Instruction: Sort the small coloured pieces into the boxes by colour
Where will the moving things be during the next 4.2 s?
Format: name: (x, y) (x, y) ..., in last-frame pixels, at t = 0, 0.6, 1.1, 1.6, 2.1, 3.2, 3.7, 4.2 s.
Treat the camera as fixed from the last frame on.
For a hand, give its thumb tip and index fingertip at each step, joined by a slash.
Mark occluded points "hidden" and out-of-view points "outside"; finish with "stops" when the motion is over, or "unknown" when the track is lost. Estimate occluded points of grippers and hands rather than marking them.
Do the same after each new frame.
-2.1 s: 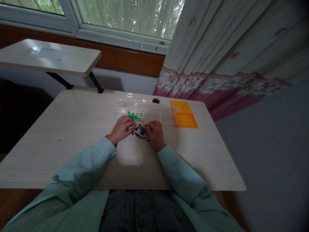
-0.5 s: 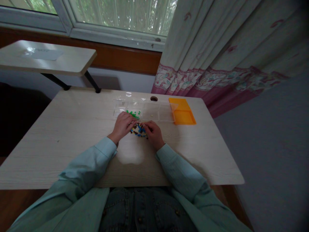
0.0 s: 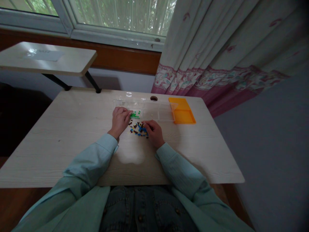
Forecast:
small pale yellow piece: hidden hidden hidden hidden (139, 129) (138, 127) (157, 117) (157, 116)
left hand: (131, 114)/(133, 113) (129, 113)/(132, 109) (133, 124)/(134, 124) (133, 124)/(134, 124) (133, 124)/(134, 124) (136, 129)/(137, 128) stops
right hand: (144, 124)/(141, 123) (144, 124)/(141, 123) (141, 129)/(138, 128) (140, 132)/(137, 130) (139, 132)/(138, 131) (140, 129)/(138, 128) (158, 117)/(157, 117) (158, 117)/(157, 117)

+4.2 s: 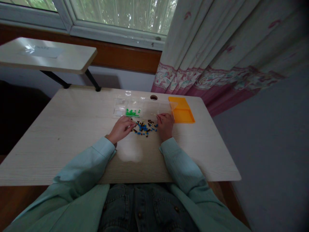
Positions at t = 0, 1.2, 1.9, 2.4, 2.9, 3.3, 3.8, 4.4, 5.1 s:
right hand: (158, 116)/(156, 116) (156, 116)/(154, 116) (156, 116)/(154, 116) (155, 117)/(154, 116) (155, 117)/(153, 116) (154, 117)/(152, 117) (141, 127)/(139, 125) (137, 129)/(135, 127) (138, 127)/(136, 127)

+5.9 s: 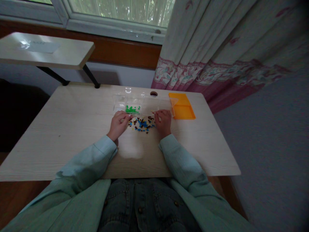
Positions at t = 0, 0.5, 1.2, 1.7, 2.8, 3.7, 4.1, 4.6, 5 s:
small pale yellow piece: hidden hidden hidden (130, 125) (131, 119) (137, 119) (138, 120) (140, 121) (155, 112)
left hand: (131, 116)/(133, 118) (131, 117)/(133, 119) (130, 124)/(128, 122) (130, 128)/(129, 126) (131, 121)/(128, 122) (138, 119)/(135, 122) (138, 119)/(135, 123) (136, 119)/(136, 123) (135, 119)/(136, 122)
right hand: (155, 113)/(153, 114) (158, 112)/(156, 112) (158, 112)/(156, 112) (158, 112)/(155, 113) (154, 114)/(152, 114) (139, 122)/(138, 121) (139, 123)/(139, 122) (141, 123)/(141, 122) (155, 113)/(155, 113)

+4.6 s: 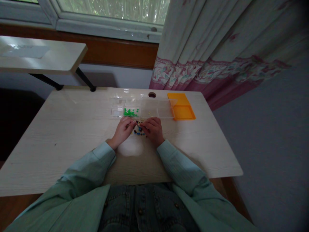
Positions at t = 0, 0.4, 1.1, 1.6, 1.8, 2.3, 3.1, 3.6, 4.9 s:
small pale yellow piece: (140, 124) (154, 114) hidden hidden hidden hidden hidden hidden hidden
right hand: (140, 126)/(140, 125) (155, 114)/(155, 115) (159, 113)/(158, 112) (157, 113)/(157, 113) (157, 114)/(156, 114) (156, 114)/(155, 114) (156, 115)/(155, 115) (151, 118)/(150, 118) (139, 129)/(138, 129)

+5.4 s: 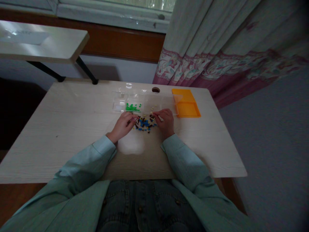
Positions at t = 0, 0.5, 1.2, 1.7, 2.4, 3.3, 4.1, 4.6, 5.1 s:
small pale yellow piece: (153, 113) (159, 109) hidden hidden hidden hidden hidden hidden hidden
left hand: (136, 120)/(139, 119) (136, 120)/(139, 118) (136, 120)/(139, 118) (136, 120)/(139, 118) (135, 118)/(137, 116) (133, 122)/(130, 120) (134, 122)/(134, 121) stops
right hand: (153, 114)/(152, 115) (160, 109)/(160, 110) (161, 111)/(161, 110) (161, 111)/(160, 110) (161, 110)/(160, 110) (161, 110)/(160, 110) (160, 110)/(159, 110) (160, 110)/(159, 110) (149, 117)/(147, 115)

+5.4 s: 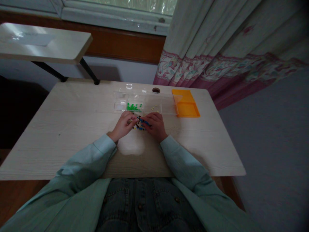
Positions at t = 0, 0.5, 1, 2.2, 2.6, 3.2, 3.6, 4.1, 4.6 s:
small pale yellow piece: hidden hidden hidden hidden hidden (140, 136) (139, 134) (137, 121) (134, 118)
left hand: (138, 120)/(136, 122) (138, 121)/(137, 123) (138, 120)/(137, 123) (138, 120)/(138, 123) (138, 120)/(138, 123) (139, 140)/(140, 135) (139, 136)/(138, 135) (138, 123)/(137, 123) (135, 117)/(133, 121)
right hand: (142, 123)/(140, 119) (141, 123)/(138, 122) (141, 123)/(139, 122) (162, 110)/(160, 109) (162, 110)/(160, 110) (162, 110)/(159, 109) (162, 110)/(160, 109) (159, 111)/(156, 110) (137, 123)/(135, 120)

